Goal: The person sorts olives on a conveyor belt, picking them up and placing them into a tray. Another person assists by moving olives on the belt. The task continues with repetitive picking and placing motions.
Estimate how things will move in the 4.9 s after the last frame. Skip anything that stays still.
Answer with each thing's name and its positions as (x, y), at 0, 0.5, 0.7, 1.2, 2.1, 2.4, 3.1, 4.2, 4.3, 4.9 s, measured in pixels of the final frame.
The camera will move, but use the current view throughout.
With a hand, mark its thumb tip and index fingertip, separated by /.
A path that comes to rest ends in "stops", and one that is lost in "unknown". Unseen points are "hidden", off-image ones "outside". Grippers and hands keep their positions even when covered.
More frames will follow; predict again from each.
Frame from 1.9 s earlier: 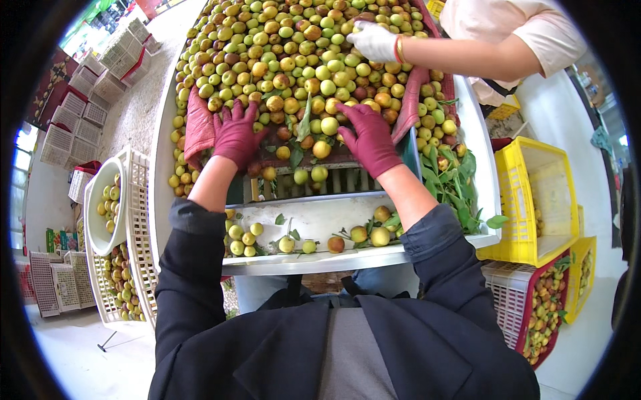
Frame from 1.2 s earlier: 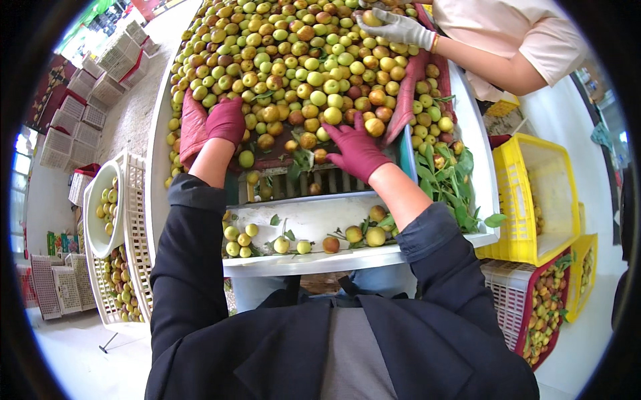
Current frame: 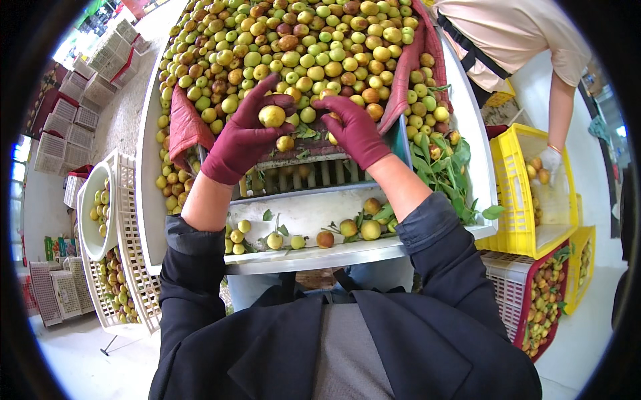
handful of orange and yellow fruits: hidden hidden hidden hidden hidden (340, 137) (354, 135) (348, 110) (387, 96) (543, 186)
yellow-green round fruit: hidden hidden hidden hidden hidden hidden hidden (292, 56) (286, 53) (169, 183)
left hand: (274, 133)/(276, 80) (196, 156)/(199, 159) (175, 190)/(177, 191) (279, 91)/(283, 83) (287, 105)/(280, 102) (312, 112)/(315, 94) (240, 146)/(249, 131) (292, 62)/(295, 49) (289, 61)/(286, 47) (177, 184)/(169, 176)
right hand: (323, 119)/(318, 104) (319, 148)/(312, 124) (326, 134)/(320, 110) (323, 157)/(313, 125) (330, 147)/(323, 120) (325, 115)/(313, 119) (338, 106)/(332, 113) (365, 80)/(331, 89) (416, 73)/(379, 75) (559, 171)/(551, 161)

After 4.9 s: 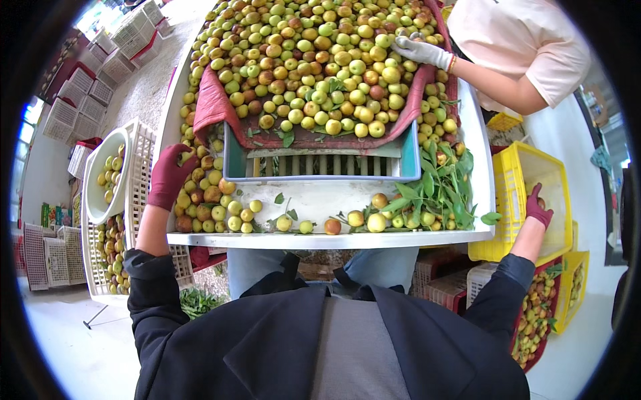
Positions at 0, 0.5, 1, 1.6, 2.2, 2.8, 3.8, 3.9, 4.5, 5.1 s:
yellow-green round fruit: (186, 157) (232, 165) (543, 239) hidden hidden hidden hidden hidden hidden hidden
left hand: (194, 159)/(187, 150) (241, 173)/(238, 144) (294, 140)/(300, 114) (311, 167)/(321, 134) (286, 123)/(287, 94) (292, 162)/(306, 129) (318, 137)/(331, 105) (315, 140)/(329, 108) (306, 144)/(317, 125) (321, 158)/(332, 141)
right hand: (556, 189)/(549, 180) (351, 136)/(339, 114) (535, 235)/(545, 229) (454, 150)/(457, 129) (306, 156)/(297, 136) (357, 132)/(355, 115) (333, 140)/(326, 129) (343, 129)/(337, 117) (342, 129)/(339, 111) (336, 140)/(331, 127)

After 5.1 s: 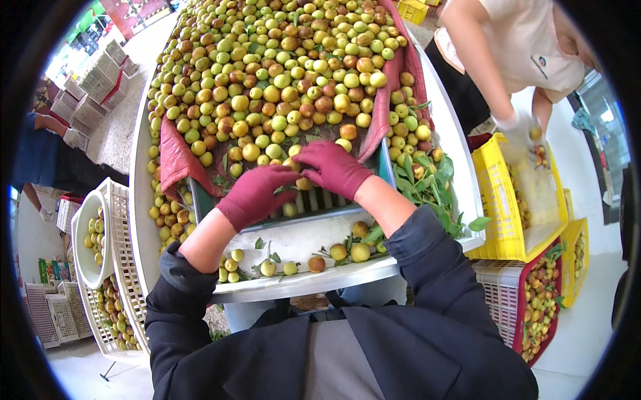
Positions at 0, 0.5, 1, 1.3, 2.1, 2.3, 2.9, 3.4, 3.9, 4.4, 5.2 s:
left hand: (293, 194)/(301, 174) (319, 150)/(327, 110) (261, 160)/(258, 138) (263, 171)/(236, 139) (240, 134)/(243, 122) (254, 146)/(248, 130) (272, 123)/(272, 112) (324, 135)/(327, 115) (299, 174)/(314, 145) (279, 172)/(287, 152) (300, 174)/(307, 140)
right hand: (305, 172)/(298, 159) (334, 137)/(336, 107) (314, 170)/(297, 154) (321, 138)/(316, 123) (323, 155)/(320, 130) (303, 170)/(293, 148) (319, 146)/(318, 125) (325, 122)/(312, 124) (333, 124)/(333, 124) (305, 184)/(302, 176) (335, 146)/(333, 130)

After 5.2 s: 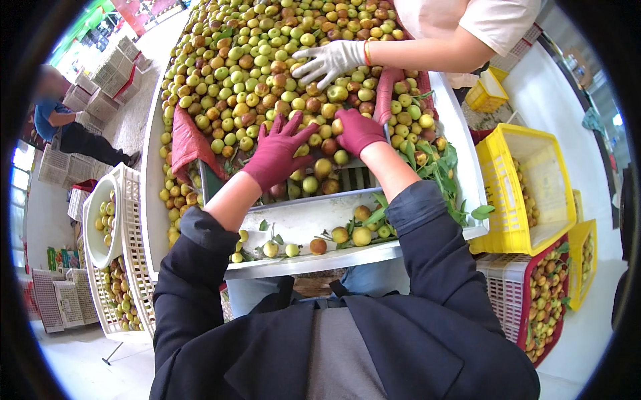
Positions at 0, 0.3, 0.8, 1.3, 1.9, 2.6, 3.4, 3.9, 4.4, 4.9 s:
handful of yellow and reddish fruits: (339, 126) (372, 105) (338, 100) (332, 114) (335, 120) hidden hidden hidden hidden hidden
left hand: (307, 160)/(314, 128) (300, 185)/(313, 155) (317, 175)/(328, 143) (298, 140)/(301, 125) (294, 192)/(302, 165) (276, 150)/(273, 123) (260, 135)/(260, 114) (283, 183)/(291, 151) (284, 149)/(285, 114) (286, 126)/(286, 101)
right hand: (341, 135)/(340, 119) (361, 106)/(362, 94) (341, 97)/(340, 92) (330, 112)/(332, 102) (332, 131)/(339, 109) (523, 170)/(537, 163) (302, 177)/(294, 141) (310, 145)/(312, 112) (318, 136)/(317, 114) (306, 159)/(298, 143)

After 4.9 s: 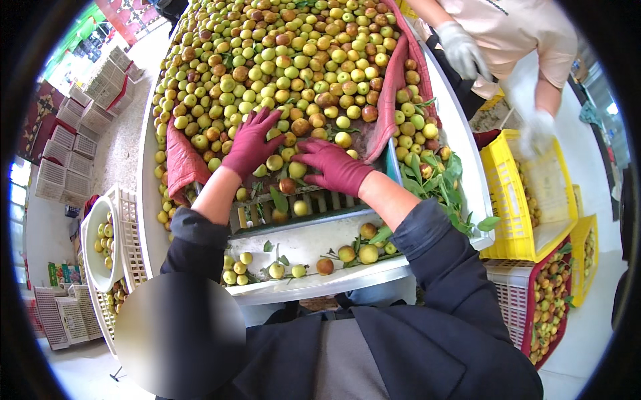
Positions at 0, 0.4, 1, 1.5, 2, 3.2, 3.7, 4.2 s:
left hand: (285, 141)/(284, 115) (302, 178)/(297, 140) (233, 144)/(213, 125) (297, 185)/(290, 148) (243, 137)/(228, 122) (288, 184)/(294, 155) (290, 149)/(292, 122) (296, 182)/(302, 163)
right hand: (307, 176)/(298, 159) (329, 151)/(328, 130) (313, 154)/(306, 134) (327, 158)/(320, 132) (317, 158)/(306, 146) (329, 145)/(320, 133) (311, 155)/(308, 146) (321, 166)/(312, 138)

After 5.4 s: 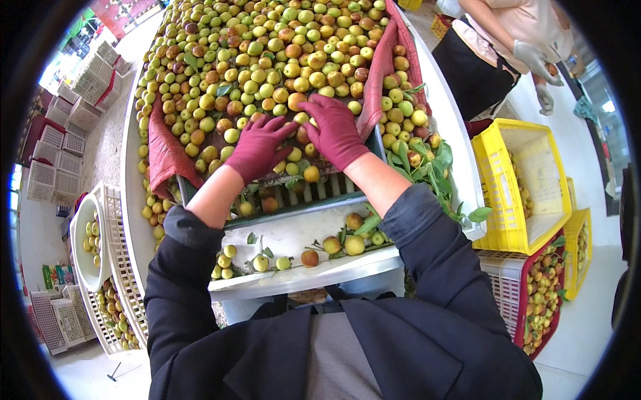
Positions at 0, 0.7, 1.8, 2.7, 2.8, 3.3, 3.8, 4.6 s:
handful of yellow fruits: hidden hidden hidden hidden hidden (319, 142) (329, 120) (331, 119)
left hand: (288, 148)/(294, 126) (302, 131)/(304, 110) (236, 142)/(233, 123) (218, 135)/(208, 126) (226, 140)/(211, 134) (303, 133)/(306, 100) (271, 148)/(274, 127) (296, 166)/(302, 147)
right hand: (301, 127)/(298, 114) (307, 120)/(310, 108) (313, 125)/(320, 102) (298, 129)/(301, 120) (297, 130)/(299, 123) (304, 117)/(289, 123) (330, 96)/(319, 105) (336, 93)/(326, 98)

